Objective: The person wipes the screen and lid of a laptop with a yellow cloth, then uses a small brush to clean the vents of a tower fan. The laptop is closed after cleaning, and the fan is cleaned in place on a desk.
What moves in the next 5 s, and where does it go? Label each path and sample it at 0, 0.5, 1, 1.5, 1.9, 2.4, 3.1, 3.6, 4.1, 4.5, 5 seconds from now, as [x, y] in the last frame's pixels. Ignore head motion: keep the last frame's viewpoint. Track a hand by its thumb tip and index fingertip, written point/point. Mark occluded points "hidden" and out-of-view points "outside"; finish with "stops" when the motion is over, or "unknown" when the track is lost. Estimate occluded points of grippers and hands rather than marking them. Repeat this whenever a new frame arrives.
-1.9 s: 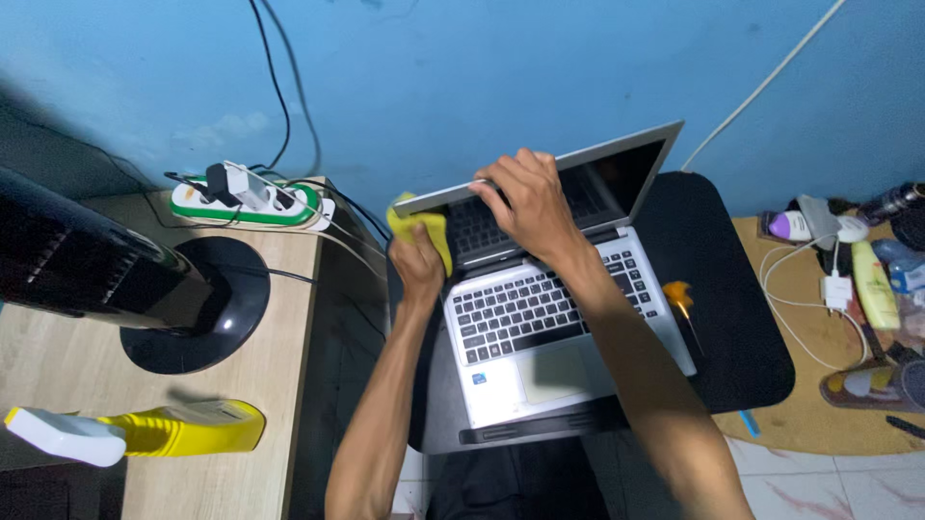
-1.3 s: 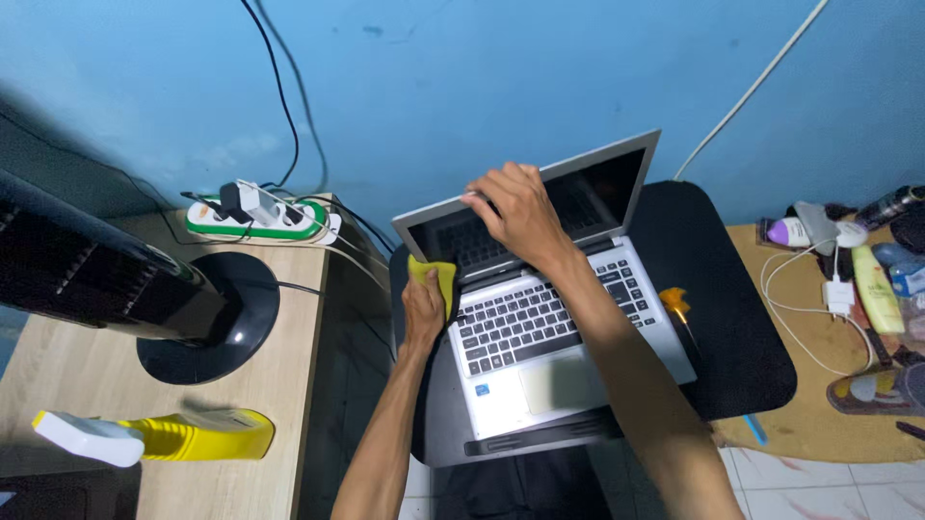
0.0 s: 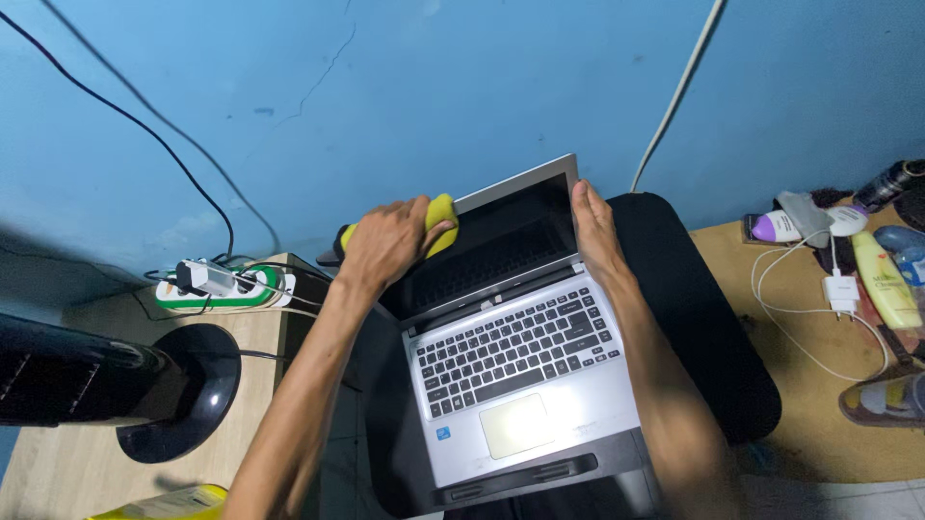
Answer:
silver Acer laptop: [499, 311] [496, 308] [500, 308] [496, 305] [489, 309] [496, 296] [491, 295] [487, 305] [487, 305] [490, 306] [482, 301]
yellow cloth with black trim: [434, 222] [442, 209] [306, 256] [476, 195] [539, 169] [385, 230] [360, 230] [409, 206] [666, 155] [574, 210] [567, 212]
left hand: [453, 225]/[417, 218] [495, 208]/[459, 200] [309, 227]/[308, 228] [513, 200]/[487, 178] [568, 173]/[545, 146] [409, 231]/[377, 223] [373, 228]/[357, 218] [366, 167]/[387, 168] [489, 185]/[463, 148] [481, 190]/[476, 183] [475, 186]/[471, 181]
right hand: [580, 185]/[562, 173] [590, 183]/[565, 176] [590, 176]/[568, 195] [588, 180]/[571, 198] [578, 175]/[564, 188] [581, 176]/[566, 202] [585, 170]/[571, 197] [597, 207]/[583, 175] [666, 146]/[648, 145] [574, 209]/[576, 176] [564, 208]/[562, 187]

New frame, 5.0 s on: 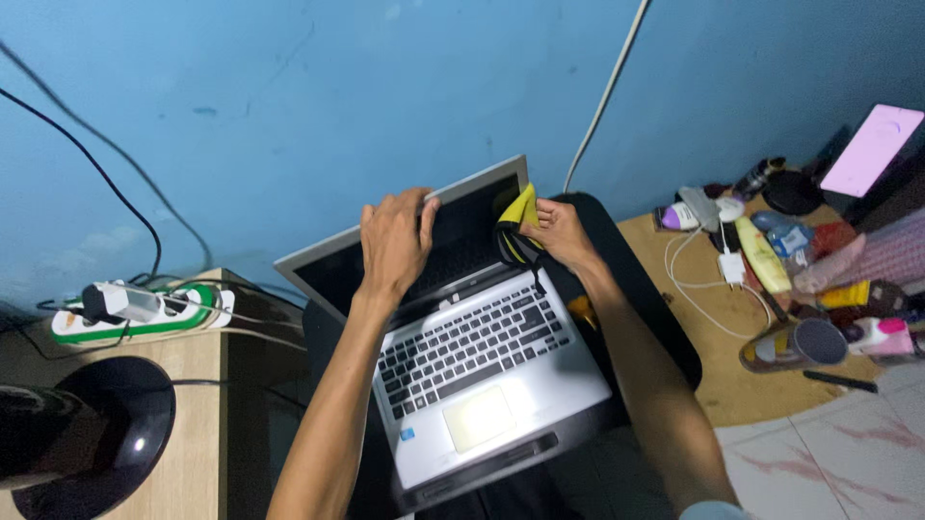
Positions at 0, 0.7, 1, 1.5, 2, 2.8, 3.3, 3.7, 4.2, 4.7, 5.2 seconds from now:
silver Acer laptop: [451, 311] [448, 312] [454, 311] [446, 320] [468, 336] [486, 378] [467, 397] [484, 380] [487, 359] [493, 340] [508, 320]
yellow cloth with black trim: [519, 225] [522, 244] [524, 231] [534, 260] [407, 365] [674, 323] [543, 329] [533, 335] [623, 356] [616, 359] [614, 393]
small brush with orange bristles: [584, 311] [584, 311] [584, 311] [584, 311] [584, 311] [584, 311] [584, 311] [584, 311] [584, 311] [598, 317] [637, 323]
left hand: [437, 201]/[431, 197] [438, 201]/[430, 193] [443, 199]/[436, 194] [444, 204]/[436, 198] [451, 216]/[451, 209] [519, 407]/[522, 379] [437, 372]/[390, 349] [427, 366]/[385, 338] [399, 357]/[368, 360] [396, 325]/[373, 330] [393, 299]/[386, 295]
right hand: [517, 222]/[513, 202] [521, 245]/[517, 234] [520, 243]/[517, 229] [529, 276]/[532, 258] [386, 395]/[382, 390] [680, 330]/[683, 314] [542, 347]/[525, 321] [529, 364]/[517, 332] [602, 339]/[620, 339] [597, 346]/[610, 337] [619, 344]/[629, 347]

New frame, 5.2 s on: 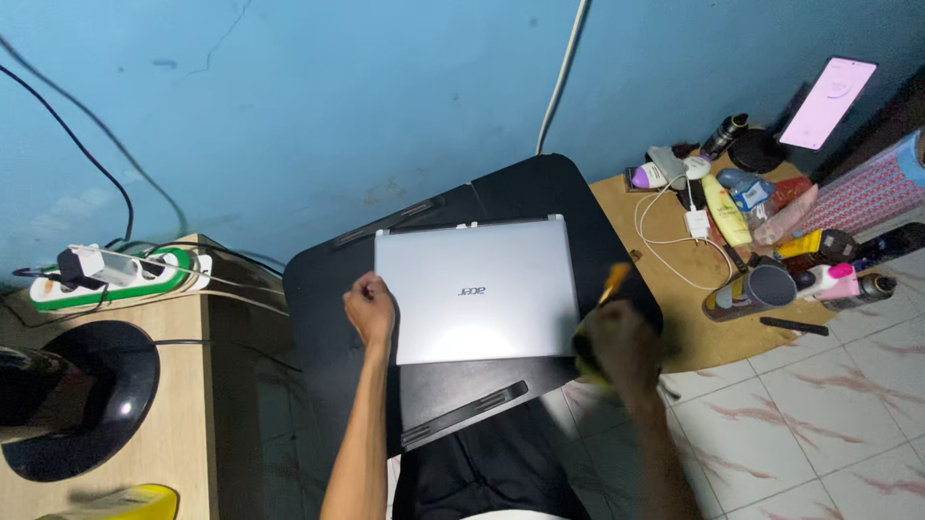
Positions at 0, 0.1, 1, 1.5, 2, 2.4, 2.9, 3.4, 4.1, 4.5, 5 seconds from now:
silver Acer laptop: [477, 290] [476, 291] [502, 260] [436, 226] stops
yellow cloth with black trim: [593, 358] [582, 375] [594, 304] [558, 321] [422, 439] [241, 517] outside [17, 225] [155, 200] [185, 219] [232, 280]
small brush with orange bristles: [610, 287] [588, 308] [613, 250] [556, 262] [376, 385] [152, 517] outside outside outside [62, 336] outside
left hand: [376, 281]/[370, 278] [381, 282]/[374, 279] [413, 267]/[408, 265] [421, 308]/[404, 292] [400, 382]/[410, 370] [204, 491]/[203, 460] outside/[130, 509] [95, 457]/[98, 423] [88, 341]/[111, 322] [145, 368]/[158, 362] [57, 451]/[52, 431]
right hand: [596, 311]/[607, 313] [578, 323]/[590, 322] [599, 267]/[610, 269] [551, 281]/[561, 278] [403, 394]/[412, 387] [257, 413]/[255, 418] [144, 430]/[125, 421] [116, 187]/[146, 228] [196, 201]/[242, 238] [245, 205]/[243, 233] [233, 340]/[226, 325]

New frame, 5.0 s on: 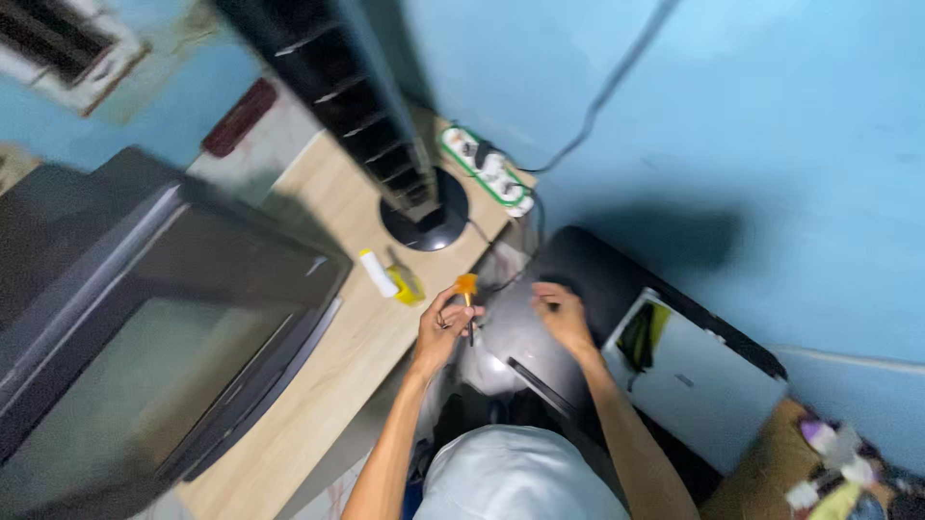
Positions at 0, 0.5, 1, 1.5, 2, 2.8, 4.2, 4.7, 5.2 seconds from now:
small brush with orange bristles: [468, 299] [360, 321] [294, 309] [302, 311] [272, 352] [247, 361] [296, 51] [267, 75] [289, 94]
yellow spray bottle with white nozzle: [393, 279] [417, 291] [309, 372] [310, 372] [290, 394] [310, 364] [201, 368] stops
left hand: [469, 312]/[458, 288] [359, 333]/[370, 322] [301, 323]/[303, 307] [311, 325]/[310, 311] [283, 366]/[275, 356] [271, 368]/[249, 360] [252, 52]/[258, 45] [214, 66]/[230, 58] [263, 90]/[271, 79]
right hand: [536, 300]/[537, 286] [414, 296]/[418, 264] [318, 344]/[322, 333] [318, 346]/[333, 342] [289, 377]/[305, 371] [320, 377]/[310, 345] [306, 34]/[296, 32] [292, 49]/[273, 57] [307, 73]/[294, 72]

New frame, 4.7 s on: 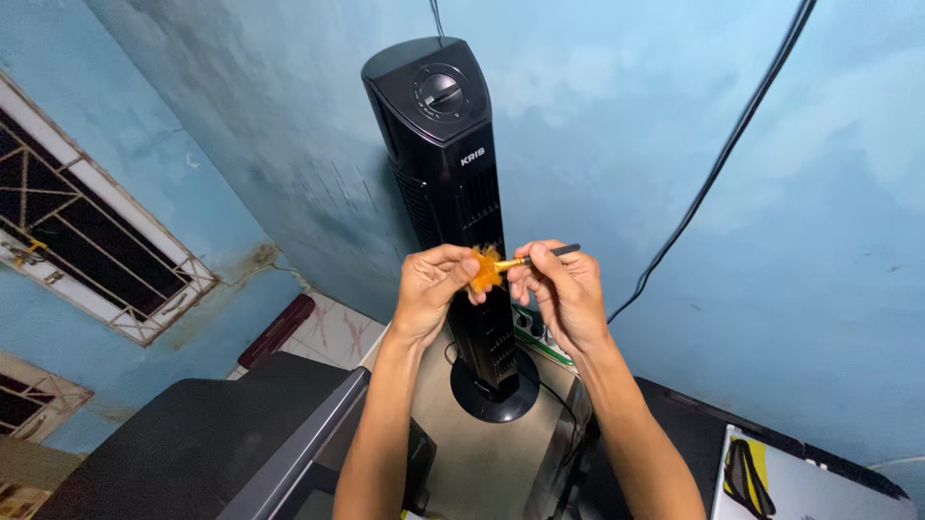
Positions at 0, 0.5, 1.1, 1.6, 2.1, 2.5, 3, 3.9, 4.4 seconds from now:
small brush with orange bristles: [512, 263] [517, 273] [527, 205] [509, 213] [497, 193] [493, 191] [493, 192] [496, 204] [490, 191]
left hand: [474, 258]/[479, 251] [498, 271]/[497, 263] [456, 222]/[369, 182] [481, 222]/[385, 169] [479, 223]/[384, 170] stops
right hand: [539, 248]/[519, 252] [538, 261]/[523, 259] [542, 210]/[537, 198] [514, 210]/[510, 202] [501, 196]/[502, 182] [502, 198]/[498, 186] [500, 194]/[497, 183] [501, 204]/[496, 195] [498, 206]/[494, 195]

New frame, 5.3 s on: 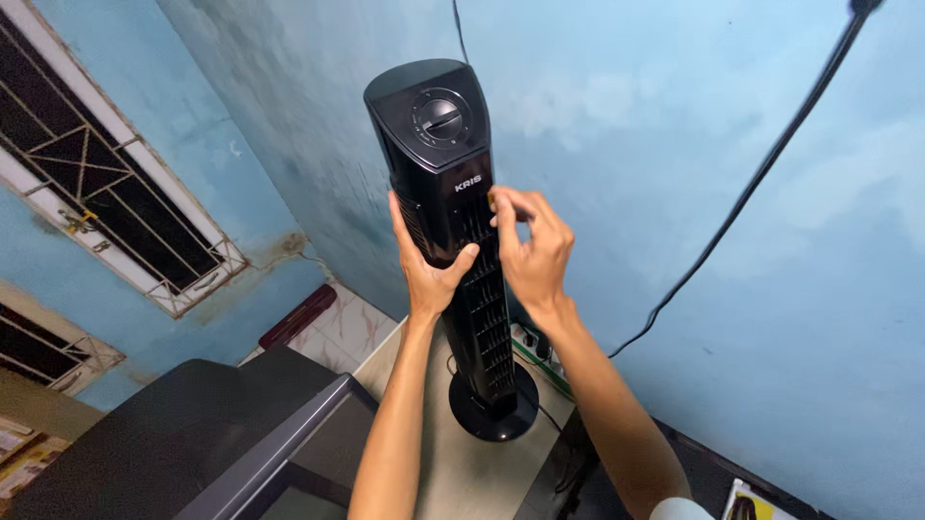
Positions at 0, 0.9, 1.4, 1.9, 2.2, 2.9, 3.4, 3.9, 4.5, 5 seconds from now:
small brush with orange bristles: [494, 201] [497, 241] [501, 256] [503, 236] [499, 233] [499, 254] [498, 247] [499, 232] stops
left hand: [475, 243]/[388, 191] [472, 244]/[388, 190] [473, 243]/[390, 193] [477, 257]/[404, 207] stops
right hand: [502, 210]/[498, 200] [510, 264]/[507, 249] [507, 267]/[509, 255] [508, 250]/[512, 258] [502, 251]/[509, 259] [502, 256]/[508, 264] [501, 256]/[509, 264] [501, 244]/[510, 256] [504, 252]/[511, 264] [503, 243]/[510, 258]

